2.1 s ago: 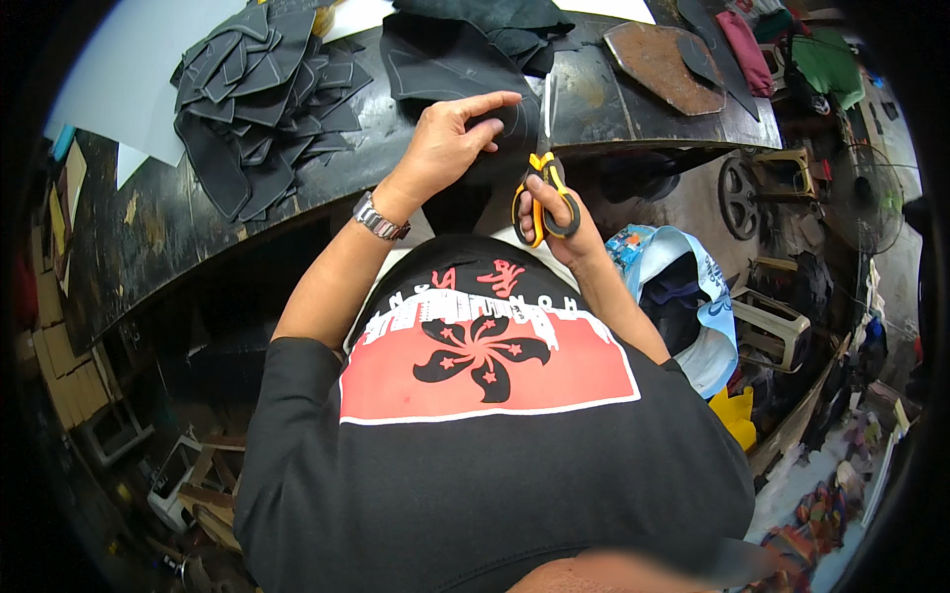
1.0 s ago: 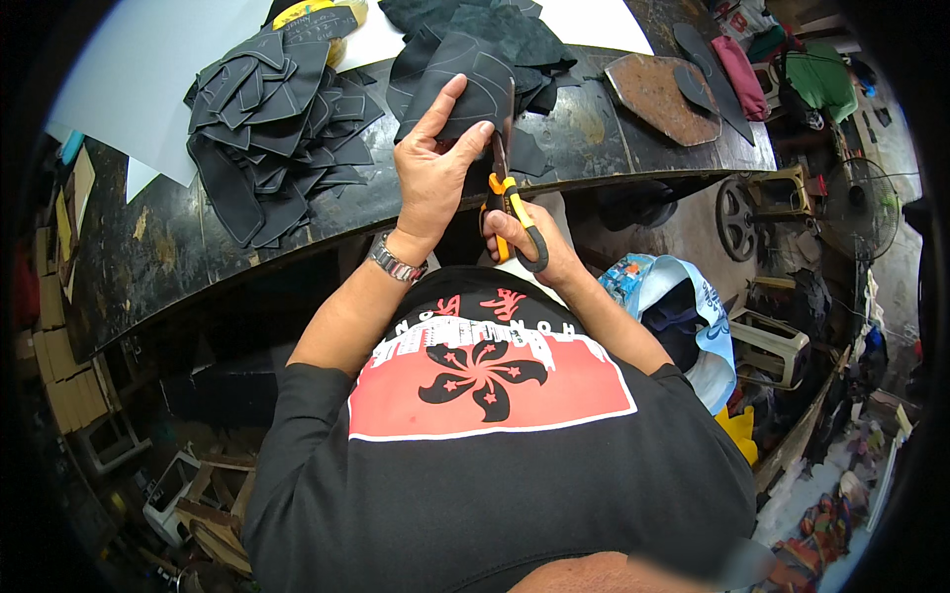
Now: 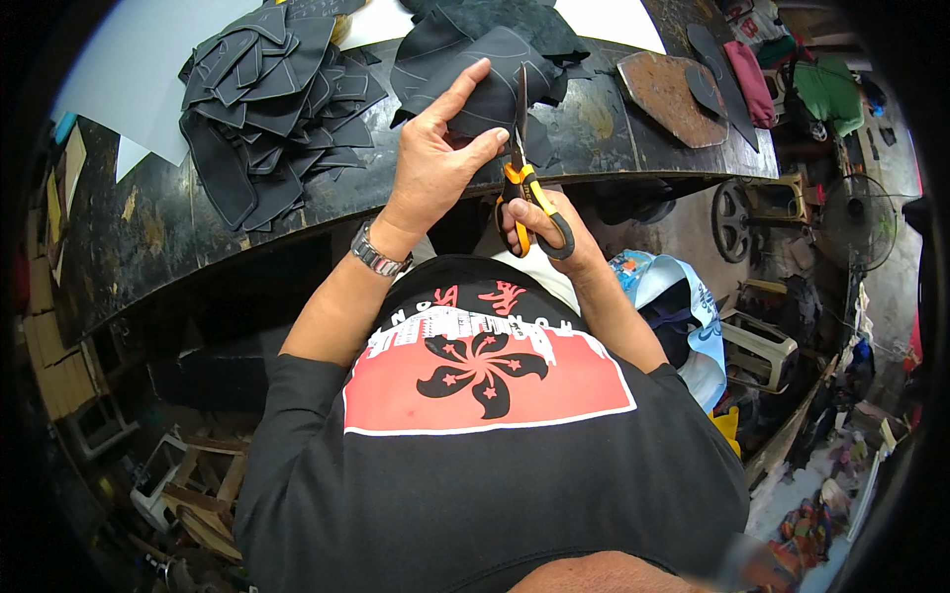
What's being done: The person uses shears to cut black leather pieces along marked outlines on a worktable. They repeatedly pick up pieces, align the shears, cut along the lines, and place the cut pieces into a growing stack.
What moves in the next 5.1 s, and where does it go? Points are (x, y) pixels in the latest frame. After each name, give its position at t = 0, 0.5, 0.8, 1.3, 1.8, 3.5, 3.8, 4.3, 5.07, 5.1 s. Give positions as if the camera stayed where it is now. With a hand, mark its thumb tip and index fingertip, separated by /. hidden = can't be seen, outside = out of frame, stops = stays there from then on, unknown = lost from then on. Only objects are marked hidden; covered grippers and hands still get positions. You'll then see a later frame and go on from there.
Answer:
yellow and black shears: (520, 172) (519, 178) (520, 184) (524, 194) (527, 200) (517, 222) (517, 220) (519, 209) (499, 206) (498, 206)
black leather piece with marked outline: (475, 82) (473, 81) (471, 81) (470, 92) (469, 96) (469, 146) (469, 142) (476, 154) (466, 163) (466, 163)
left hand: (505, 136)/(487, 68) (506, 134)/(476, 58) (500, 135)/(476, 60) (491, 124)/(466, 55) (491, 137)/(463, 58) (477, 172)/(447, 109) (476, 167)/(448, 105) (483, 193)/(460, 129) (463, 179)/(447, 128) (463, 180)/(446, 129)
right hand: (508, 204)/(513, 221) (513, 211)/(506, 229) (510, 219)/(510, 234) (511, 227)/(516, 241) (512, 233)/(525, 249) (504, 254)/(520, 271) (508, 253)/(532, 272) (506, 234)/(522, 263) (489, 231)/(502, 259) (488, 230)/(501, 258)

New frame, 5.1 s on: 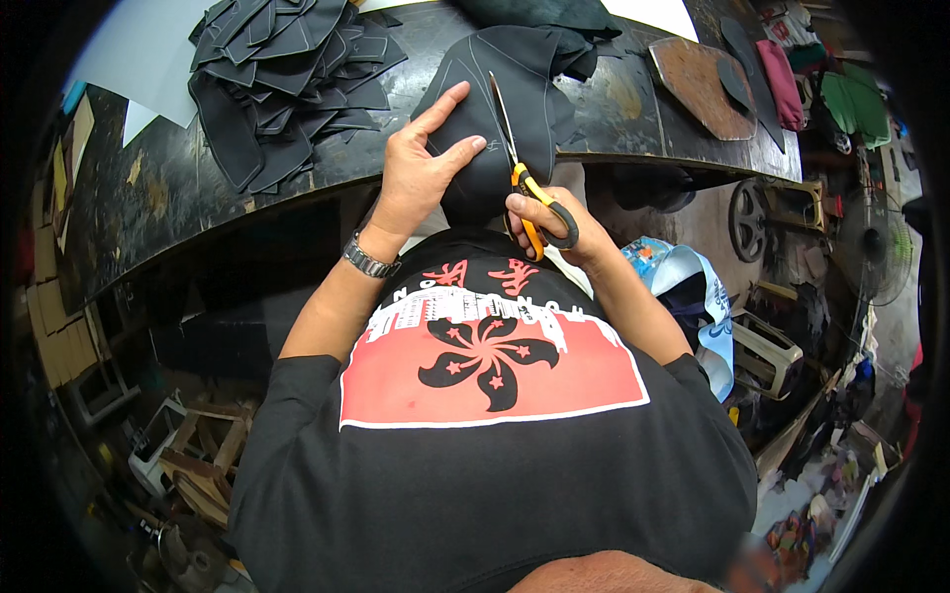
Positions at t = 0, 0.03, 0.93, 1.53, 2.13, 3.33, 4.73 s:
yellow and black shears: (518, 173) (517, 173) (517, 169) (519, 175) (524, 166) (516, 147) (503, 122)
black leather piece with marked outline: (487, 126) (486, 126) (486, 122) (482, 124) (483, 130) (474, 125) (459, 114)
left hand: (483, 143)/(468, 90) (482, 143)/(467, 90) (480, 144)/(465, 90) (477, 146)/(461, 91) (478, 152)/(472, 94) (473, 147)/(462, 92) (470, 131)/(457, 72)
right hand: (507, 198)/(518, 228) (505, 197)/(516, 227) (508, 194)/(512, 218) (502, 208)/(525, 230) (531, 177)/(526, 225) (503, 178)/(531, 206) (496, 152)/(514, 181)

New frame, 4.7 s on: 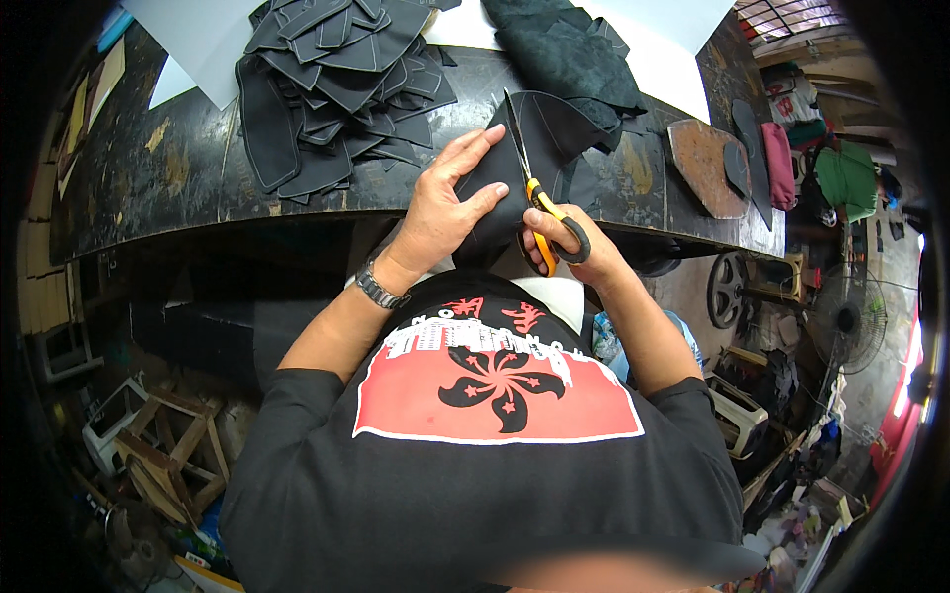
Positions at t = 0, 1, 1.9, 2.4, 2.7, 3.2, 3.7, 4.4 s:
yellow and black shears: (533, 187) (529, 181) (606, 169) (602, 167) (605, 175) (578, 180) (599, 170) (586, 179)
black leather piece with marked outline: (497, 172) (492, 186) (500, 178) (482, 216) (482, 215) (492, 204) (508, 161) (493, 161)
black leather offcut: hidden (562, 144) (550, 129) stops
left hand: (504, 191)/(503, 131) (494, 197)/(502, 151) (516, 187)/(547, 133) (508, 221)/(563, 161) (499, 223)/(561, 164) (495, 209)/(556, 147) (490, 88)/(520, 24) (527, 217)/(541, 174)
right hand: (523, 214)/(531, 243) (518, 198)/(529, 233) (563, 192)/(556, 196) (549, 206)/(547, 199) (541, 209)/(550, 196) (536, 232)/(541, 222) (551, 205)/(556, 207) (541, 216)/(542, 217)

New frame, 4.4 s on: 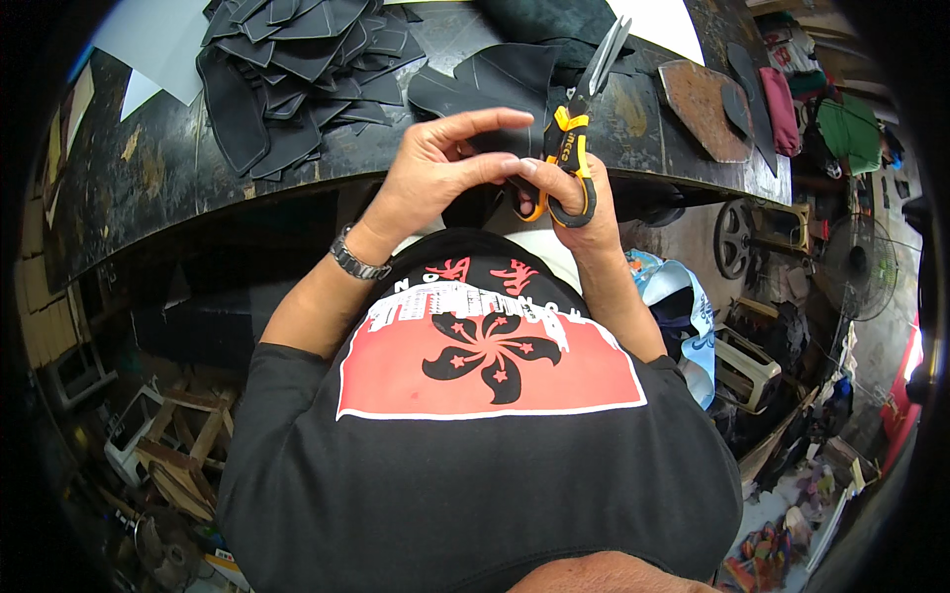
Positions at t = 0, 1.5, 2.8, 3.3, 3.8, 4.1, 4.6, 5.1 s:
yellow and black shears: (572, 122) (511, 176) (510, 177) (509, 181) (510, 183) (511, 186) (508, 171) (514, 164)
black leather piece with marked outline: (468, 111) (431, 64) (422, 64) (430, 68) (434, 66) (431, 64) (445, 72) (447, 76)
left hand: (509, 166)/(521, 120) (481, 100)/(437, 19) (469, 100)/(453, 39) (473, 112)/(445, 30) (474, 114)/(437, 27) (471, 112)/(434, 25) (484, 123)/(447, 34) (476, 113)/(446, 35)
right hand: (524, 164)/(527, 166) (495, 221)/(503, 223) (493, 217)/(505, 224) (498, 219)/(506, 226) (496, 220)/(504, 230) (491, 227)/(506, 238) (492, 208)/(504, 223) (500, 201)/(509, 221)

